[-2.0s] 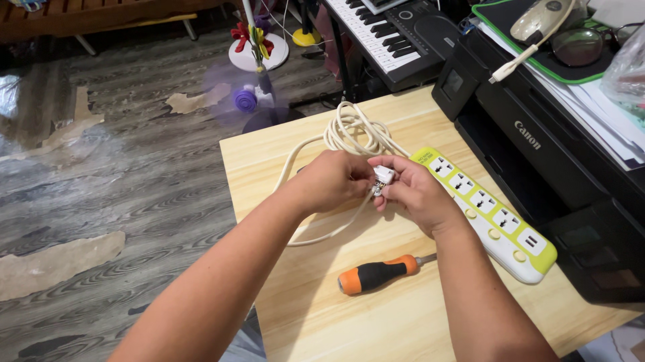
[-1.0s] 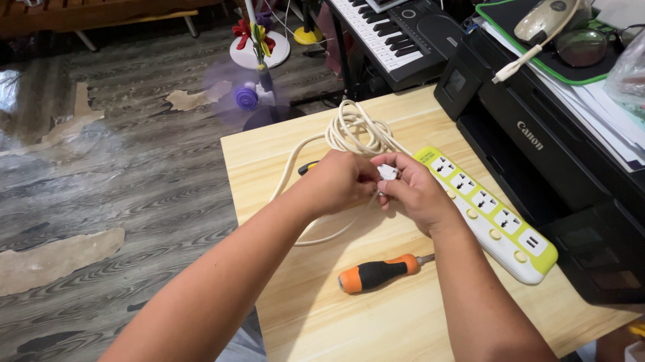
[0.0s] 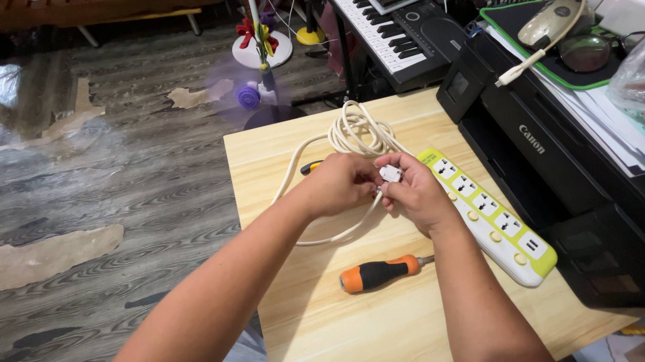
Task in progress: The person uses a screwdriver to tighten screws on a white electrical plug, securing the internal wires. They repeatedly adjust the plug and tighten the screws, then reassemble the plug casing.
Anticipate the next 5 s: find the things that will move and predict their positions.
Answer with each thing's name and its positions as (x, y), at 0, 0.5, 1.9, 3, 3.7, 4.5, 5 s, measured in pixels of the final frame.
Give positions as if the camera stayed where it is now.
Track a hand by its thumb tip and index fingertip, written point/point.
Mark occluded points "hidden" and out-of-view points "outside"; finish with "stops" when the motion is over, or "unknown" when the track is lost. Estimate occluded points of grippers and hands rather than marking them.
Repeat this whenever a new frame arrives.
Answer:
orange and black screwdriver: (383, 273) (383, 270) (364, 139) (371, 131) (369, 131) (374, 132) (323, 185)
left hand: (373, 187)/(376, 183) (370, 291)/(376, 260) (360, 153)/(370, 84) (390, 156)/(387, 63) (376, 152)/(380, 82) (375, 153)/(391, 83) (331, 199)/(293, 149)

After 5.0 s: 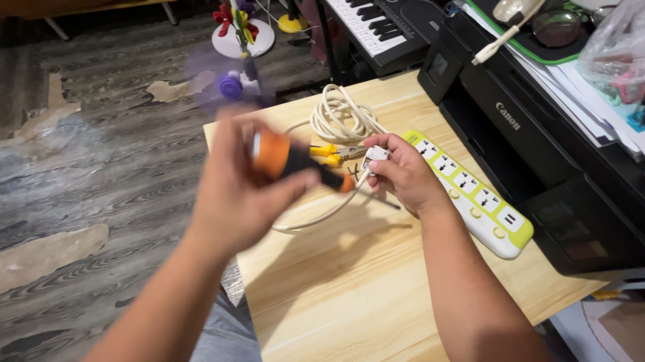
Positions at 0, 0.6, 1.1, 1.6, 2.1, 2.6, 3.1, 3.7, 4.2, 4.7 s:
orange and black screwdriver: (307, 167) (348, 246) stops
left hand: (316, 179)/(275, 130) (350, 268)/(326, 257) (352, 169)/(356, 154) (362, 175)/(365, 168) (363, 176)/(363, 172) stops

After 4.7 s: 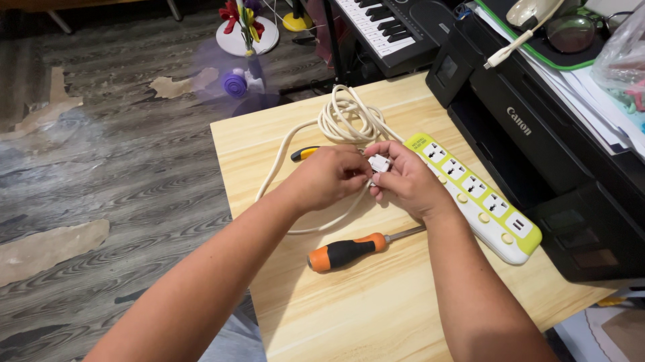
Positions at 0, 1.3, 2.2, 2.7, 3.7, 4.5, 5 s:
orange and black screwdriver: (353, 250) (351, 251) (356, 130) (362, 132) (371, 123) (388, 148) (394, 144)
left hand: (364, 181)/(368, 177) (337, 266)/(338, 238) (361, 135)/(374, 70) (365, 141)/(381, 77) (375, 140)/(396, 77) (388, 158)/(416, 114) (401, 167)/(418, 117)

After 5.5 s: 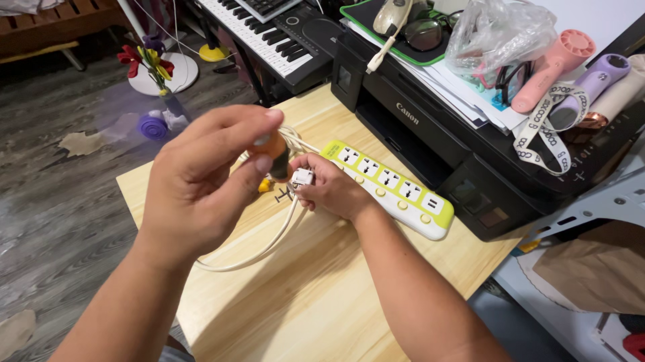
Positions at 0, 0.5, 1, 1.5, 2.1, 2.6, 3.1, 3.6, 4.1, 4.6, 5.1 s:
orange and black screwdriver: (272, 154) (266, 153) (271, 159) (256, 154) (257, 149) (249, 147) (248, 145) (251, 146) (258, 149) stops
left hand: (270, 172)/(275, 126) (282, 180)/(279, 132) (267, 175)/(272, 127) (277, 173)/(269, 126) (270, 171)/(268, 116) (266, 166)/(251, 113) (264, 164)/(248, 109) (269, 165)/(253, 111) (271, 168)/(263, 119) stops

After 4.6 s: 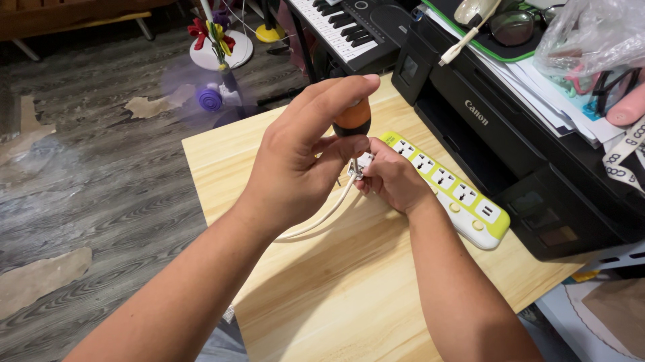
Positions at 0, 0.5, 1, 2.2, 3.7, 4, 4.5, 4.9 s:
orange and black screwdriver: (352, 123) (352, 121) (339, 115) (346, 118) (347, 118) (342, 115) (333, 102) (320, 93)
left hand: (358, 145)/(370, 92) (358, 143)/(371, 90) (346, 134)/(349, 75) (350, 139)/(363, 79) (352, 139)/(363, 86) (346, 134)/(354, 75) (345, 116)/(337, 45) (335, 101)/(316, 40)
right hand: (368, 167)/(349, 151) (362, 167)/(350, 149) (362, 167)/(352, 145) (361, 171)/(353, 146) (362, 172)/(352, 147) (361, 171)/(352, 145) (358, 175)/(352, 148) (355, 174)/(350, 147)

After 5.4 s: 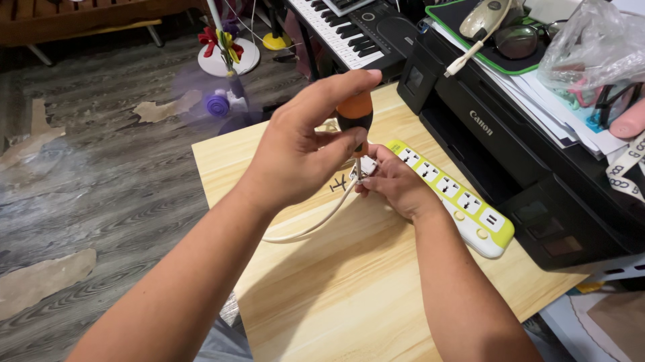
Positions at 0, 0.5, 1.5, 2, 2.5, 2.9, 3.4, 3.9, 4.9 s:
orange and black screwdriver: (355, 118) (365, 135) (379, 134) (379, 144) (379, 136) (379, 138) (377, 143) (377, 143) (371, 129)
left hand: (360, 139)/(375, 78) (384, 154)/(387, 102) (390, 154)/(409, 113) (397, 166)/(412, 116) (383, 155)/(410, 113) (384, 163)/(411, 112) (384, 170)/(408, 122) (393, 173)/(413, 113) (383, 150)/(395, 98)
right hand: (363, 179)/(354, 153) (362, 181)/(356, 183) (362, 176)/(358, 167) (362, 178)/(355, 171) (363, 177)/(357, 167) (364, 177)/(355, 166) (357, 172)/(352, 163) (363, 177)/(354, 174) (367, 179)/(360, 168)

